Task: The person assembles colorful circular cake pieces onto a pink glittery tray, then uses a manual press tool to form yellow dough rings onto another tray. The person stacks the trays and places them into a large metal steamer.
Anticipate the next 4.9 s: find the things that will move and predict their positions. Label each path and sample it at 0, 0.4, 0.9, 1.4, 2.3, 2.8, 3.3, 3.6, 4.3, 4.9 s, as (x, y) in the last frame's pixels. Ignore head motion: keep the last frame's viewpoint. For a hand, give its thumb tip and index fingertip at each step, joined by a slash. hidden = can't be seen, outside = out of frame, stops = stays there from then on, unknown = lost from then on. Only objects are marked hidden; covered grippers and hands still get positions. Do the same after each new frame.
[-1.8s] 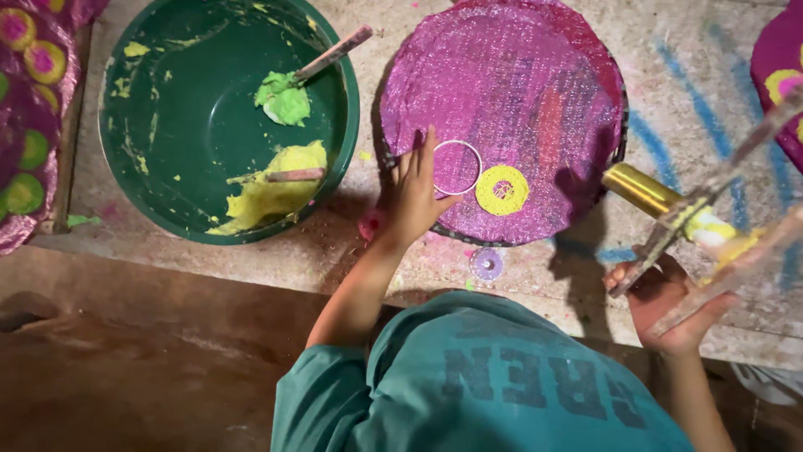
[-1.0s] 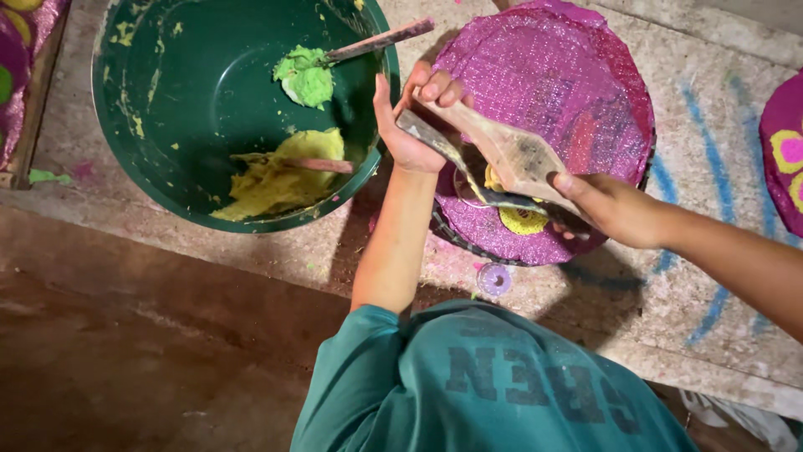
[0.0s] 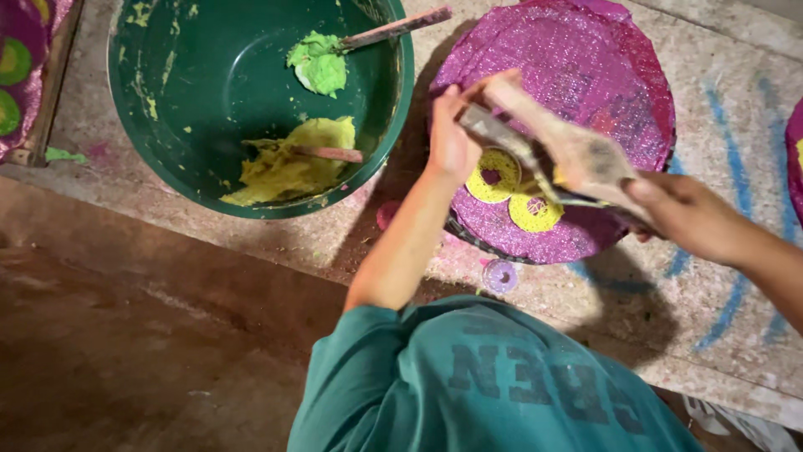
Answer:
wooden dough press with brass barrel: (571, 163) (698, 189) (719, 229) (725, 232) (655, 211) (557, 157) (557, 148) (533, 148) (708, 164) (706, 190)
thin white ring mold: (492, 173) (494, 178) (486, 140) (487, 98) (518, 163) (514, 174) (514, 174) (514, 174) (516, 172) (522, 137)
left hand: (462, 96)/(493, 83) (490, 209)/(494, 130) (475, 116)/(476, 106) (436, 89)/(433, 57) (524, 189)/(530, 167) (440, 64)/(472, 88) (456, 61)/(475, 89) (432, 58)/(456, 86) (505, 207)/(520, 128) (564, 179)/(609, 91)
right hand: (635, 185)/(618, 211) (787, 253)/(672, 231) (771, 303)/(664, 273) (763, 305)/(664, 273) (706, 263)/(622, 252) (597, 173)/(594, 221) (593, 167)/(596, 178) (572, 167)/(566, 171) (770, 201)/(691, 213) (723, 252)/(694, 243)

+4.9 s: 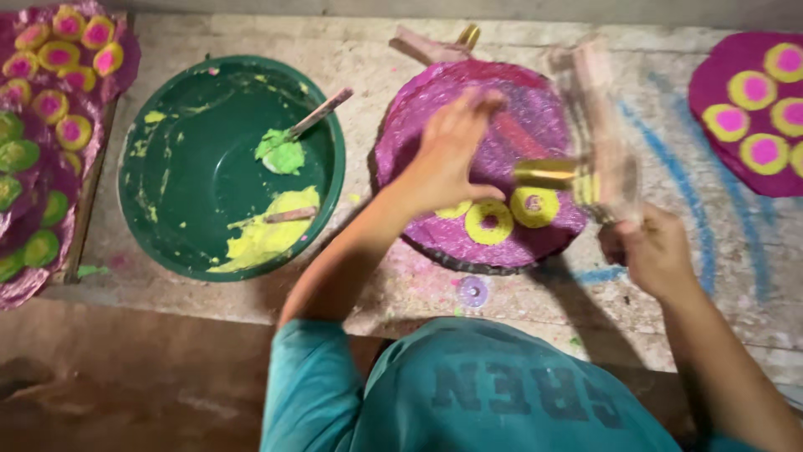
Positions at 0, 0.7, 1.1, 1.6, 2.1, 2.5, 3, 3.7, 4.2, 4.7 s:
wooden dough press with brass barrel: (592, 178) (407, 395) (182, 299) (135, 230) (171, 224) (149, 216) (199, 244) (171, 237) (157, 232) (116, 223)
thin white ring mold: (439, 173) (429, 140) stops
wooden spatula with yellow dough: (281, 217) (281, 217) (281, 217) (263, 211) (288, 244) (270, 209) (201, 257) (181, 225) (160, 249) (160, 225)
left hand: (483, 197)/(483, 120) (362, 363)/(369, 352) (160, 337)/(196, 327) (159, 225)/(92, 207) (183, 218)/(136, 201) (172, 226)/(98, 184) (218, 253)/(192, 210) (200, 234)/(168, 196) (195, 244)/(148, 197) (162, 224)/(97, 189)
right hand: (618, 225)/(605, 225) (476, 420)/(489, 372) (274, 205)/(243, 213) (285, 214)/(281, 207) (314, 263)/(296, 245) (313, 220)/(312, 208) (251, 260)/(221, 244) (263, 219)/(233, 197) (230, 249)/(197, 224) (241, 238)/(205, 208)

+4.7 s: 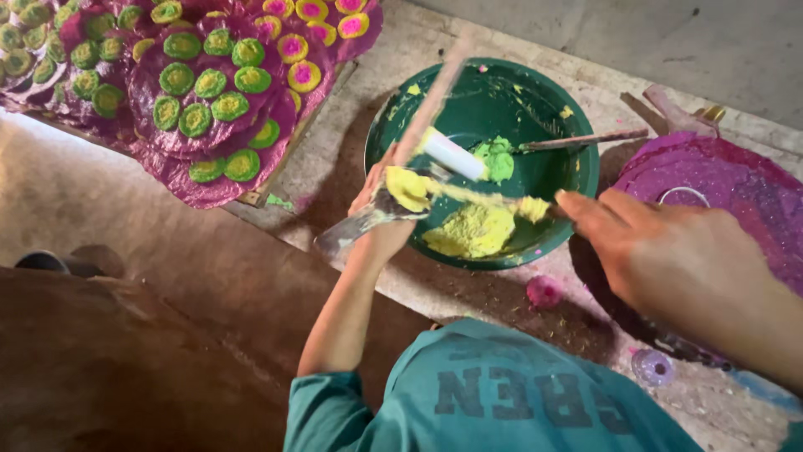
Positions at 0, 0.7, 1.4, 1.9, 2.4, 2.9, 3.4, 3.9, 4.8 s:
wooden dough press with brass barrel: (404, 182) (409, 153) (609, 265) (715, 375) outside outside outside (773, 317) (730, 271)
thin white ring mold: (684, 205) (684, 205) (684, 205) (684, 205) (684, 205) (684, 205) (677, 269) (685, 270) (685, 270)
round tray with pink glittery liner: (713, 245) (713, 245) (713, 245) (713, 245) (681, 237) (704, 246) (727, 247) stops
wooden spatula with yellow dough: (502, 202) (467, 208) (537, 230) stops
left hand: (433, 198)/(412, 149) (429, 171)/(407, 132) (552, 310)/(575, 266) (700, 405)/(706, 374) (620, 188)/(594, 160) (624, 286)/(609, 239) (678, 298)/(678, 259) (700, 220)/(756, 197) (639, 192)/(658, 188)
right hand: (578, 243)/(549, 202) (499, 232)/(490, 203) (754, 254)/(716, 155) (775, 425)/outside outside/(776, 390) outside/(801, 379) outside/(770, 376) outside/(802, 407) (788, 303)/(760, 343)

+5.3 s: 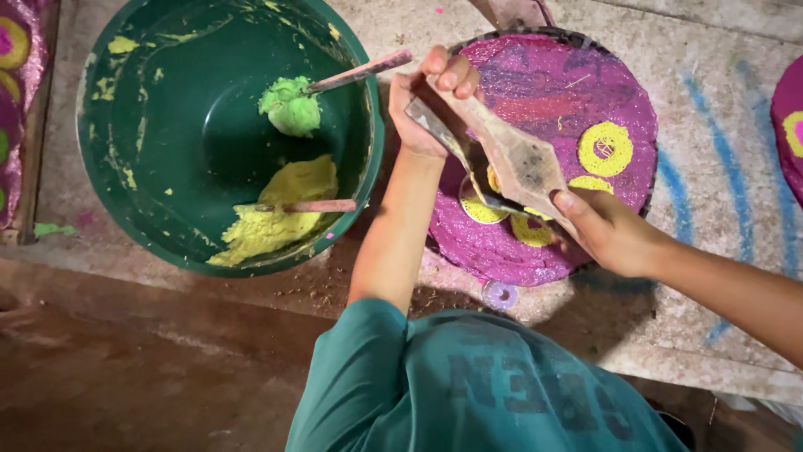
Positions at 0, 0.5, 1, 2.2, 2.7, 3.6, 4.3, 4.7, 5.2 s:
wooden dough press with brass barrel: (517, 169) (646, 213) (713, 230) (541, 177) (517, 163) (593, 132) (722, 177) (696, 196) (564, 139)
thin white ring mold: (486, 197) (488, 194) (472, 193) (472, 193) (472, 193) (472, 193) (537, 159) (547, 164) (538, 168)
left hand: (404, 77)/(434, 78) (485, 216)/(490, 137) (446, 111)/(430, 60) (395, 84)/(451, 90) (395, 92)/(426, 104) (468, 125)/(478, 89) (525, 192)/(539, 119) (560, 174)/(565, 111) (476, 55)/(491, 74)
right hand: (564, 195)/(554, 229) (740, 263)/(645, 247) (801, 317)/(669, 264) (593, 191)/(570, 238) (566, 184)/(572, 218) (655, 166)/(628, 176) (788, 256)/(687, 233) (765, 254)/(676, 251) (617, 156)/(619, 202)

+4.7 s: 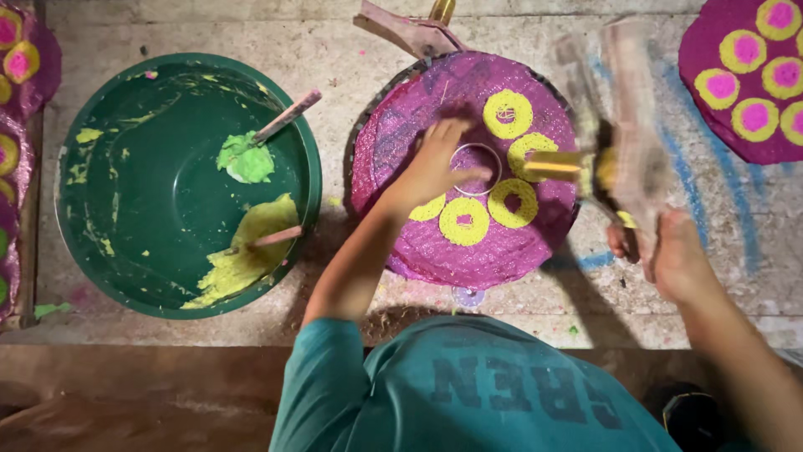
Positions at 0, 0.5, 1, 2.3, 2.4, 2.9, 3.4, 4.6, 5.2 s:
wooden dough press with brass barrel: (609, 169) (480, 144) (483, 135) (655, 187) (639, 192) (464, 424) outside (131, 314) (67, 302)
thin white ring mold: (474, 169) (469, 174) (469, 174) (447, 126) (442, 125) (424, 120) stops
wooden spatula with yellow dough: (266, 240) (266, 240) (266, 240) (266, 240) (266, 240) (266, 240) (266, 240) (240, 254) (192, 298)
left hand: (487, 176)/(480, 120) (386, 90)/(404, 103) (397, 88)/(408, 104) (474, 165)/(450, 96) (489, 170)/(474, 92) (477, 436)/(497, 410) (239, 431)/(251, 407) (117, 299)/(78, 282) (98, 292)/(26, 277)
right hand: (676, 209)/(611, 223) (529, 149)/(548, 189) (525, 145)/(542, 155) (694, 237)/(630, 232) (662, 244)/(624, 245) (540, 433)/(512, 342) outside/(356, 447) (275, 254)/(276, 251) (246, 294)/(251, 270)

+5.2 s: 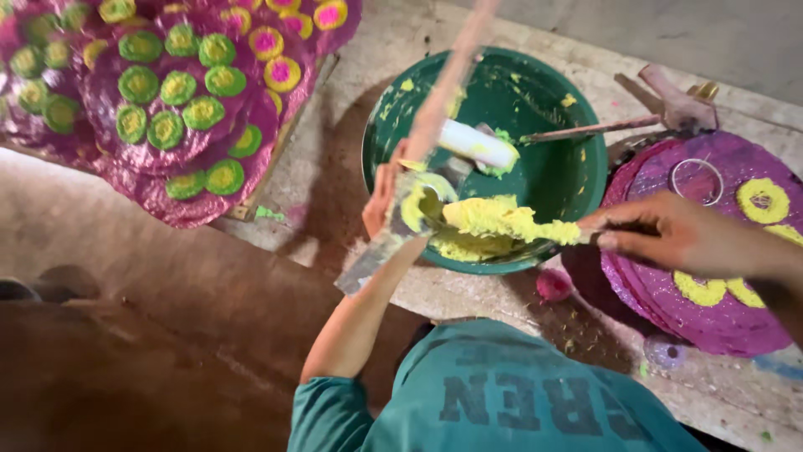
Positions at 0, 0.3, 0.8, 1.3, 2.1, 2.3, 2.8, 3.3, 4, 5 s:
wooden dough press with brass barrel: (420, 188) (457, 199) (455, 203) (412, 132) (425, 121) (463, 148) (479, 158) (462, 180) (442, 176) (447, 147)
wooden spatula with yellow dough: (533, 227) (526, 182) (490, 213) (465, 192) (514, 174) (546, 121) (530, 163) (513, 187) (504, 196) (516, 149)
left hand: (438, 192)/(419, 154) (475, 202)/(467, 156) (462, 208)/(459, 165) (432, 144)/(408, 109) (457, 148)/(425, 96) (475, 174)/(471, 124) (485, 179)/(450, 114) (469, 205)/(458, 150) (449, 191)/(441, 148) (459, 152)/(394, 99)
right hand: (586, 243)/(569, 229) (585, 191)/(564, 179) (527, 227)/(519, 209) (516, 229)/(506, 201) (542, 201)/(537, 171) (589, 155)/(575, 121) (557, 180)/(546, 172) (581, 209)/(563, 188) (567, 221)/(543, 188) (549, 185)/(536, 165)

